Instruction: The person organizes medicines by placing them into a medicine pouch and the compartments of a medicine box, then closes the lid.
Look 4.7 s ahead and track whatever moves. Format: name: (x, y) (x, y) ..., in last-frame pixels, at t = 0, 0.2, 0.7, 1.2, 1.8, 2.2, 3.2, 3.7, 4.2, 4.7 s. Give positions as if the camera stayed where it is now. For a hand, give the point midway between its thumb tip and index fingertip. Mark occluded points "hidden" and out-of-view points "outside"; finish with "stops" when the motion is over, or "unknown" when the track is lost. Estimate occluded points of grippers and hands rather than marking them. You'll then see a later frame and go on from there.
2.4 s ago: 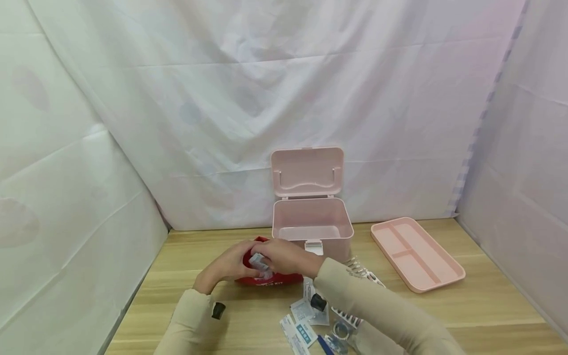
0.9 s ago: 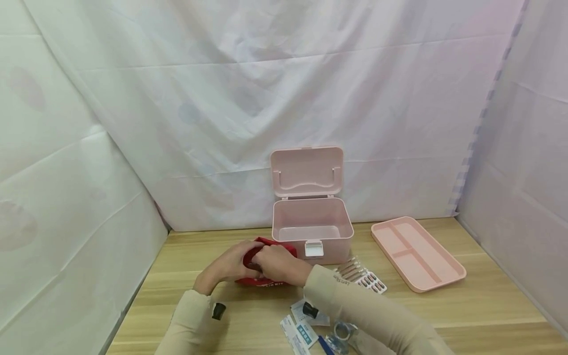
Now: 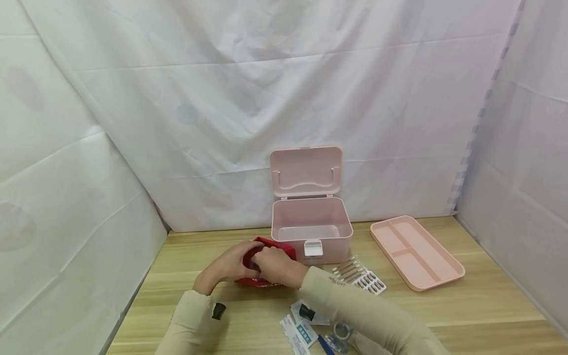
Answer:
right hand: (253, 273) (254, 274) (260, 267) (272, 264) (299, 287) (300, 299) (299, 314) (302, 315) (302, 314) (303, 306)

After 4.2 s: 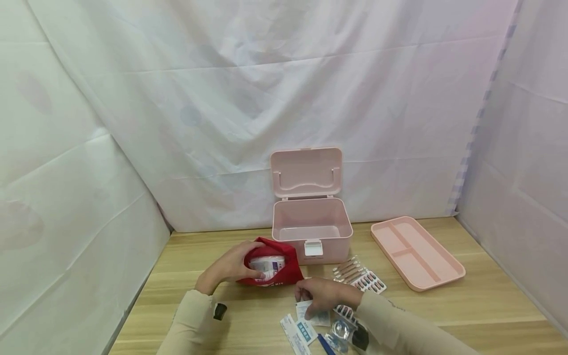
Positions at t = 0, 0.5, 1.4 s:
white square wipe packet: (304, 310) (305, 302) (295, 272)
right hand: (302, 313) (303, 305) (293, 273)

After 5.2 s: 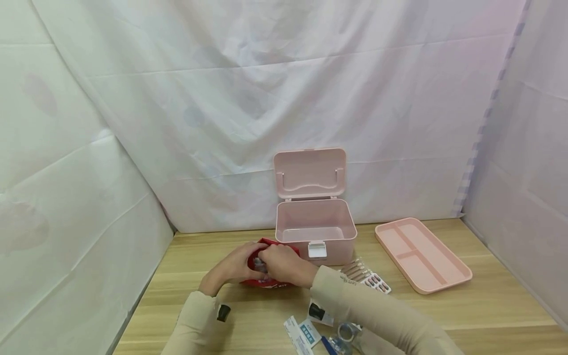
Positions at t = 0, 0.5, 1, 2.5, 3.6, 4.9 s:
white wipe packet with blue label: (309, 332) (309, 332) (309, 332) (308, 331) (304, 320) (301, 284)
right hand: (261, 270) (266, 268) (277, 270) (302, 335) (299, 329) (296, 282)

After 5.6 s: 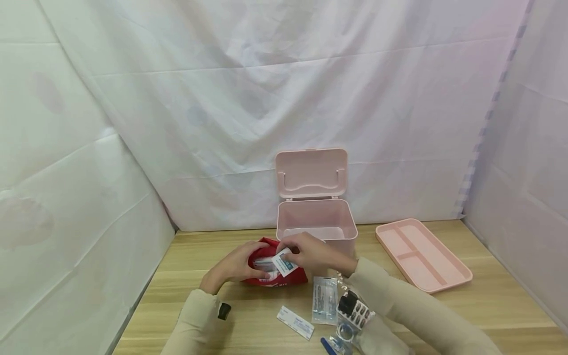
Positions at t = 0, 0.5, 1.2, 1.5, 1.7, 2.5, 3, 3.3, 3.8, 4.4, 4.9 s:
white wipe packet with blue label: (285, 261) (272, 257) (263, 262) (260, 263) (260, 263) (261, 263) (263, 263) (267, 265) stops
right hand: (278, 260) (267, 254) (260, 261) (261, 263) (262, 262) (266, 265) (266, 263) (265, 258) (279, 260) (292, 285) (296, 313)

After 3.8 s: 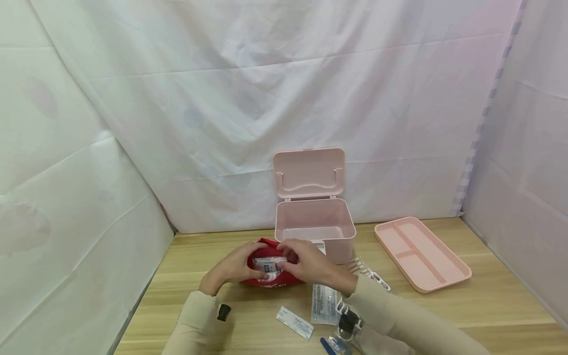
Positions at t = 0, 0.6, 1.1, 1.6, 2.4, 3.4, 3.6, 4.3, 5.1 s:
long white wrapped adhesive bandage: (295, 322) (295, 322) (295, 322) (294, 323) (293, 324) (291, 324) (292, 322) (290, 297) (278, 263)
right hand: (277, 261) (290, 285) (295, 314) (296, 327) (297, 331) (295, 327) (295, 326) (295, 300) (282, 266)

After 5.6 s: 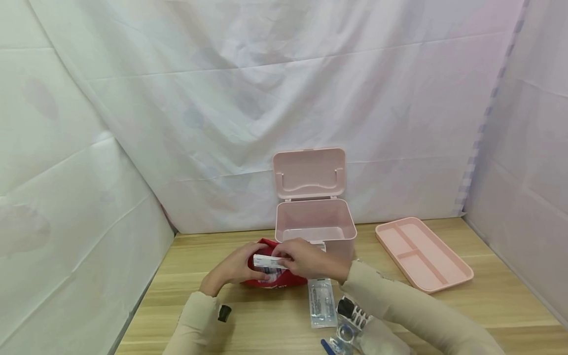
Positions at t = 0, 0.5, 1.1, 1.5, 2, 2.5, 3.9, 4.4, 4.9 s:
right hand: (275, 264) (272, 268) (268, 269) (268, 267) (269, 266) (271, 265) (309, 275) (318, 288) (321, 286)

